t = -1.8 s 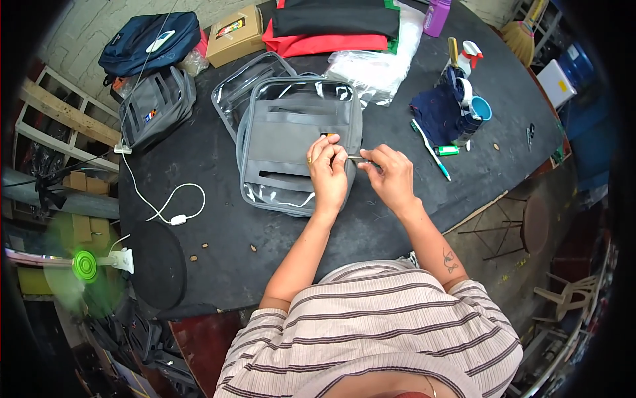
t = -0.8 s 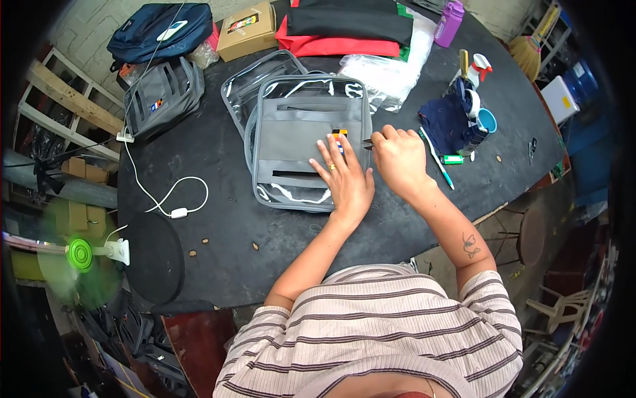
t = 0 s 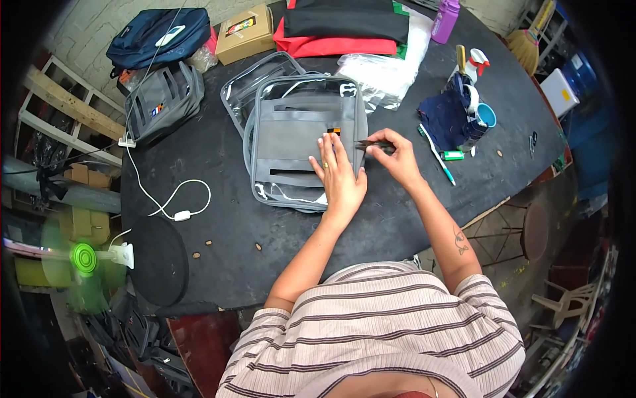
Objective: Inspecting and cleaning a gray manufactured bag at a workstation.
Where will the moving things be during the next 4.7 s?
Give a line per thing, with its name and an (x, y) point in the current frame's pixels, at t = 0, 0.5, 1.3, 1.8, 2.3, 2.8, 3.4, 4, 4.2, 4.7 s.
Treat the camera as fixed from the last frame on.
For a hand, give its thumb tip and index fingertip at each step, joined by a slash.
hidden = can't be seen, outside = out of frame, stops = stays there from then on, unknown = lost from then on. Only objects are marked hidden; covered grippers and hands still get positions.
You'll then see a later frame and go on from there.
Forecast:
gray zippered bag with colorful logo: (307, 140) (306, 142) (308, 141) (305, 143) (306, 144) (307, 142) (318, 138) stops
green thread snips: (374, 145) (368, 145) (396, 129) (376, 162) (379, 153) (368, 147) (384, 117) (382, 125) (381, 120) (421, 142)
left hand: (359, 169)/(332, 135) (356, 172)/(331, 136) (361, 170)/(342, 138) (348, 146)/(346, 144) (343, 142)/(344, 143) (348, 140)/(347, 142) (368, 192)/(367, 147) (369, 189)/(367, 145) unknown
right hand: (367, 151)/(369, 142) (373, 152)/(375, 146) (400, 127)/(388, 124) (358, 173)/(367, 153) (372, 160)/(380, 144) (375, 153)/(374, 145) (387, 114)/(386, 108) (388, 122)/(385, 118) (386, 119)/(384, 115) (416, 142)/(418, 139)

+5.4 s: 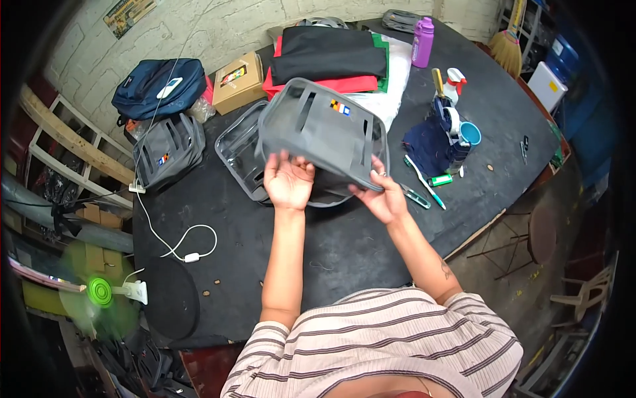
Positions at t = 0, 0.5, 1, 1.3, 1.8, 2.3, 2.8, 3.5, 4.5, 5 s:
gray zippered bag with colorful logo: (324, 139) (319, 176) (315, 162) (306, 187) (326, 194) (286, 189) (293, 190) (292, 232) hidden hidden
green thread snips: (415, 197) (415, 197) (415, 197) (415, 197) (415, 197) (415, 197) (415, 197) (397, 192) (337, 196) (321, 173)
left hand: (274, 154)/(288, 138) (261, 147)/(275, 135) (288, 149)/(296, 134) (340, 163)/(337, 145) (320, 164)/(324, 145) (308, 171)/(309, 153) (352, 186)/(348, 168) (317, 303)/(312, 286) unknown
right hand: (380, 173)/(370, 160) (387, 186)/(382, 180) (378, 182)/(379, 180) (328, 280)/(313, 263) (317, 105)/(321, 119) (347, 153)/(334, 158) (339, 141)/(336, 133) (401, 202)/(404, 189) (333, 206)/(330, 203) (329, 180)/(340, 171)

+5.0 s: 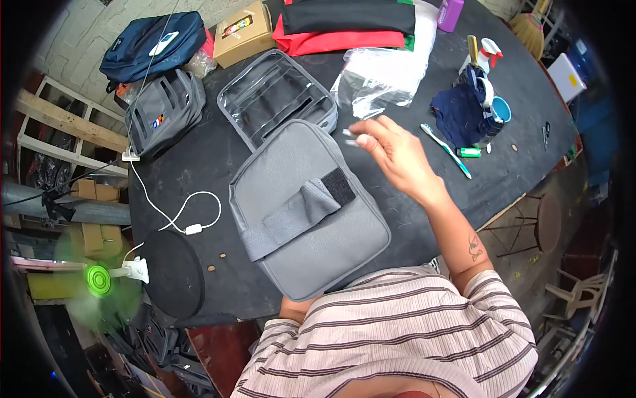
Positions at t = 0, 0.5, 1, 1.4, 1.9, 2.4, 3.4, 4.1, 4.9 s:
gray zippered bag with colorful logo: hidden hidden hidden hidden (356, 133) (365, 133) (365, 147) (363, 128) (368, 145)
green thread snips: (356, 138) (347, 167) (419, 163) (443, 170) stops
right hand: (358, 144)/(368, 134) (360, 164)/(362, 162) (415, 171)/(422, 157) (384, 195)/(355, 186) (437, 145)/(415, 129) (463, 134)/(438, 120) (463, 122)/(440, 105) (471, 65)/(423, 84) (446, 139)/(424, 139)

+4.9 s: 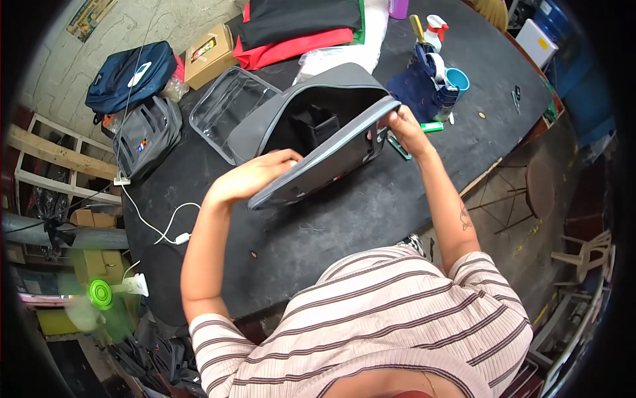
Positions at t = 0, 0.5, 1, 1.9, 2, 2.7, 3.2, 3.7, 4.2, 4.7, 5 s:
gray zippered bag with colorful logo: (316, 134) (331, 136) (317, 139) (313, 125) (312, 125) (298, 118) (306, 121) (312, 115) (326, 117) (316, 120) (314, 132)
left hand: (297, 163)/(304, 164) (379, 156)/(378, 155) (325, 172)/(325, 167) (272, 132)/(300, 99) (270, 129)/(300, 100) (368, 101)/(384, 87) (380, 99)/(390, 92) (410, 87)/(402, 75) (334, 74)/(325, 76) (279, 96)/(270, 106) (230, 158)/(233, 163)
right hand: (390, 115)/(373, 120) (392, 121)/(386, 128) (384, 118)/(379, 127) (376, 91)/(368, 89) (377, 92)/(368, 90) (380, 130)/(383, 133) (399, 84)/(400, 93) (396, 99)/(403, 85) (395, 99)/(398, 96) (326, 100)/(323, 85) (333, 121)/(329, 113)

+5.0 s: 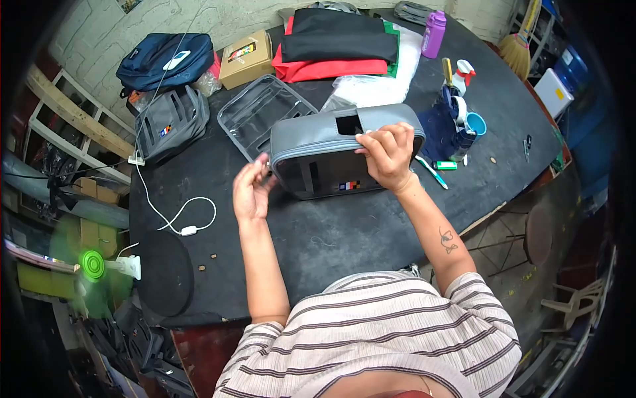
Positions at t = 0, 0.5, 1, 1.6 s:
gray zippered bag with colorful logo: (343, 152) (348, 149) (338, 141) (338, 139)
left hand: (257, 162)/(259, 167) (286, 179)/(264, 141) (290, 144)/(282, 142) (296, 164)/(259, 121)
right hand: (362, 145)/(362, 137) (406, 147)/(415, 115) (372, 138)/(378, 115) (396, 118)/(408, 94)

